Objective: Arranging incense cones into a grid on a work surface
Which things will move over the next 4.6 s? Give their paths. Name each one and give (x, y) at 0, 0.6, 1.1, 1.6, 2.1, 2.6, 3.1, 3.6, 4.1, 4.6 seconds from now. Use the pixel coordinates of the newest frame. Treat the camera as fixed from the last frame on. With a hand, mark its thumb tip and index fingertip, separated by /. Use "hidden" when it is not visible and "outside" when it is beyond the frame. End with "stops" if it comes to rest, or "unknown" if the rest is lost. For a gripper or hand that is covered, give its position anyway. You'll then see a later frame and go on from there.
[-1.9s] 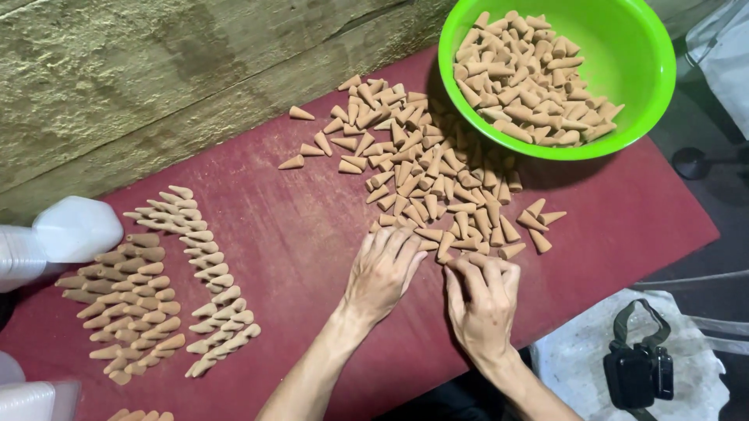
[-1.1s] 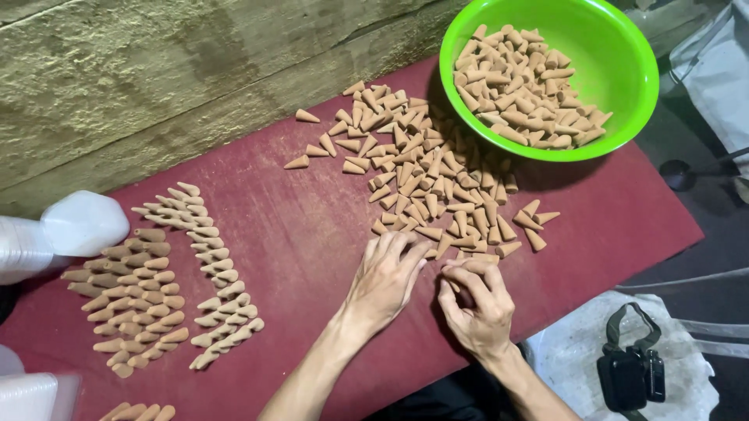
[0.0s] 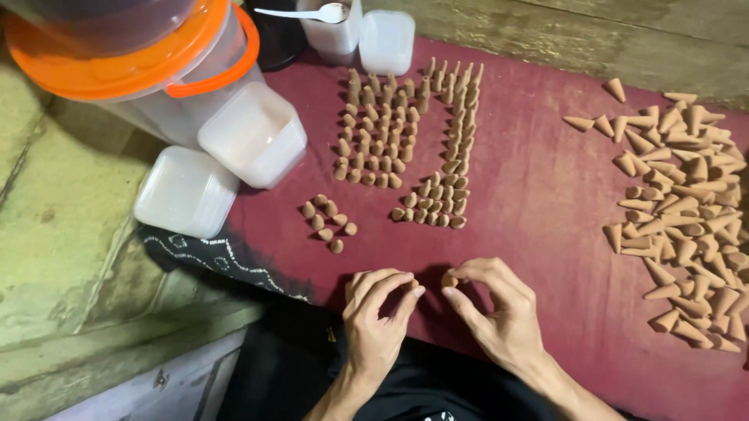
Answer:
tan incense cone: (413, 284) (350, 258) (351, 255) stops
tan incense cone: (451, 280) (366, 241) stops
tan incense cone: hidden hidden hidden hidden hidden hidden hidden hidden (620, 238) (611, 263)
left hand: (421, 285)/(411, 277) (354, 258)/(342, 253) (355, 254)/(343, 250) (355, 253)/(342, 251) (360, 252)/(342, 250) (357, 255)/(337, 254) (484, 268)/(473, 268) (648, 272)/(660, 253) (631, 255)/(625, 232) (592, 260)/(612, 257)
right hand: (445, 289)/(450, 278) (362, 249)/(365, 235) (358, 245)/(360, 234) (359, 246)/(365, 233) (361, 247)/(366, 230) (364, 248)/(370, 231) (505, 271)/(510, 266) (669, 301)/(675, 291) (653, 302)/(654, 290) (650, 299)/(664, 282)

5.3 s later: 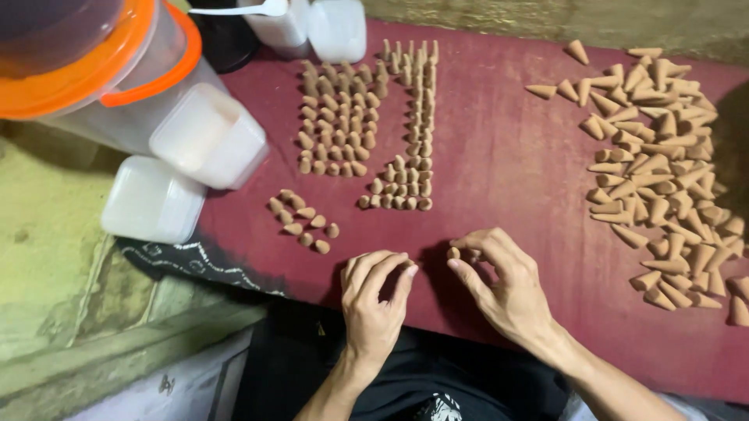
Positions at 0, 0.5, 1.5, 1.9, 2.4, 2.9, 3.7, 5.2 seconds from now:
tan incense cone: (410, 263) (332, 260) (333, 243) (332, 243) (331, 252) stops
tan incense cone: (454, 253) (351, 245) (342, 239) stops
left hand: (413, 265)/(406, 256) (334, 261)/(324, 258) (330, 253)/(318, 251) (329, 252)/(321, 249) (328, 257)/(317, 247) (327, 254)/(322, 245) (326, 257)/(320, 250) (331, 259)/(319, 251)
right hand: (451, 262)/(452, 247) (351, 252)/(353, 240) (337, 248)/(338, 219) (340, 248)/(338, 225) (338, 252)/(333, 219) (340, 253)/(340, 225) (336, 255)/(324, 231) (340, 258)/(336, 235)

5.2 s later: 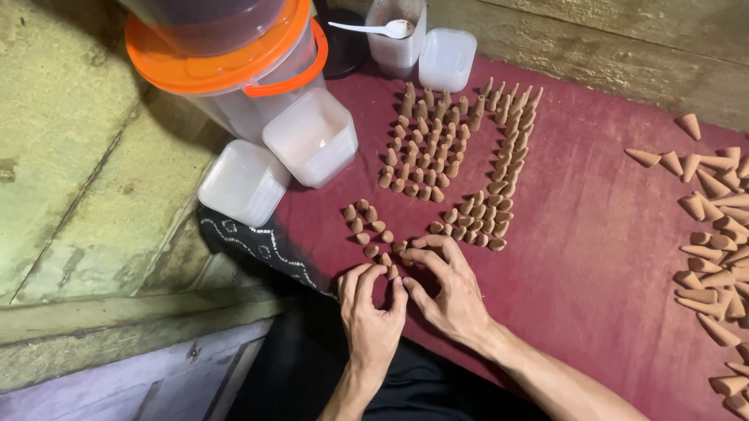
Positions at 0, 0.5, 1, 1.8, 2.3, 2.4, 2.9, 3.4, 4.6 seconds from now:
left hand: (394, 277)/(385, 266) (393, 282)/(386, 267) (393, 278)/(387, 269) (394, 278)/(387, 268) (395, 279)/(385, 273) (396, 279)/(383, 275) (402, 297)/(377, 275) (653, 370)/(656, 349) (722, 311)/(734, 295)
right hand: (404, 278)/(405, 255) (397, 279)/(399, 260) (397, 280)/(398, 261) (397, 281)/(400, 256) (397, 280)/(406, 252) (397, 281)/(411, 251) (412, 295)/(428, 251) (641, 330)/(671, 308) (723, 332)/(743, 322)

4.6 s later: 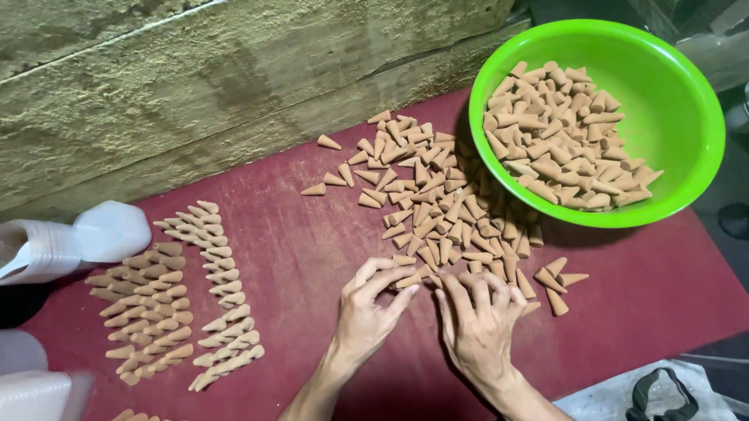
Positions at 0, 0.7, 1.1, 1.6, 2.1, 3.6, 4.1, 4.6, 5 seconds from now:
tan incense cone: (408, 281) (418, 291) (409, 289) (345, 357) outside outside outside outside outside
tan incense cone: (435, 281) (425, 296) (423, 304) (314, 379) outside outside (124, 412) (157, 380) (90, 412)
left hand: (417, 285)/(414, 267) (420, 299)/(416, 288) (410, 298)/(412, 285) (334, 374)/(335, 359) outside outside outside outside outside
right hand: (439, 290)/(443, 273) (424, 304)/(429, 290) (421, 306)/(430, 298) (376, 354)/(377, 336) outside outside (138, 419)/(136, 399) (174, 383)/(161, 370) (96, 418)/(93, 404)

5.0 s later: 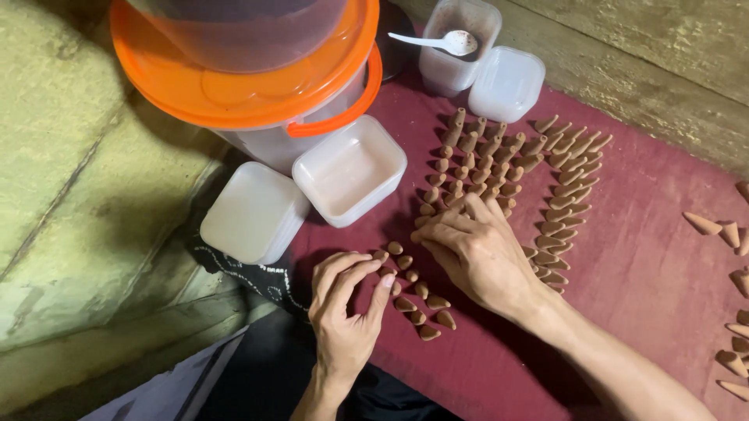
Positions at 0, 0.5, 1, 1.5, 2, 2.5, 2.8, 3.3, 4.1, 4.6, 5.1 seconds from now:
tan incense cone: (385, 271) (367, 265) stops
tan incense cone: (417, 237) (400, 256) (381, 276) (379, 275) (407, 210) (403, 216) stops
left hand: (388, 273)/(379, 262) (378, 273)/(366, 252) (360, 278)/(353, 250) (350, 285)/(343, 256) (353, 278)/(348, 260) (346, 279)/(350, 261) (351, 278)/(354, 259) (352, 283)/(345, 258) (615, 367)/(633, 362) outside (733, 370)/(746, 361)
right hand: (419, 247)/(415, 231) (416, 242)/(411, 226) (390, 296)/(382, 269) (386, 295)/(394, 274) (410, 221)/(411, 208) (404, 222)/(402, 216) (406, 224)/(402, 213) (411, 231)/(413, 212) (706, 414)/(720, 406) outside (740, 406)/(748, 392)

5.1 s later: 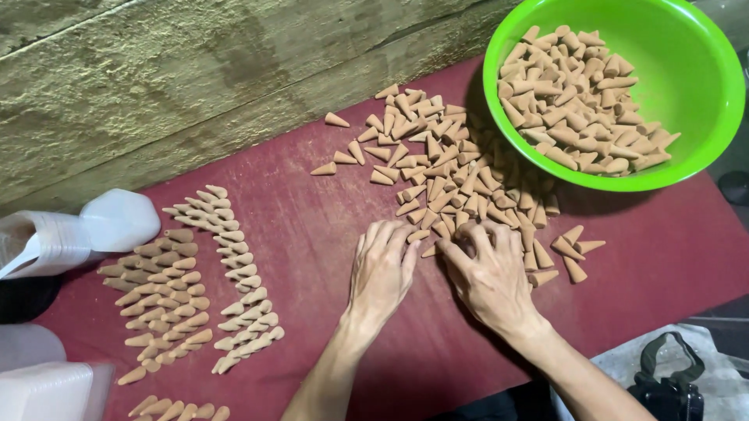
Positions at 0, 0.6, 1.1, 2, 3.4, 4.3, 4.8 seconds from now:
tan incense cone: (431, 250) (398, 292) (202, 399) (96, 376) (124, 368) stops
left hand: (416, 245)/(417, 231) (400, 298)/(402, 283) (209, 401)/(200, 387) outside outside (411, 334)/(402, 317) (423, 271)/(420, 262)
right hand: (449, 258)/(443, 246) (407, 305)/(408, 282) (224, 403)/(215, 385) (104, 375)/(99, 369) (114, 378)/(94, 369) (439, 292)/(444, 271) (448, 272)/(436, 256)

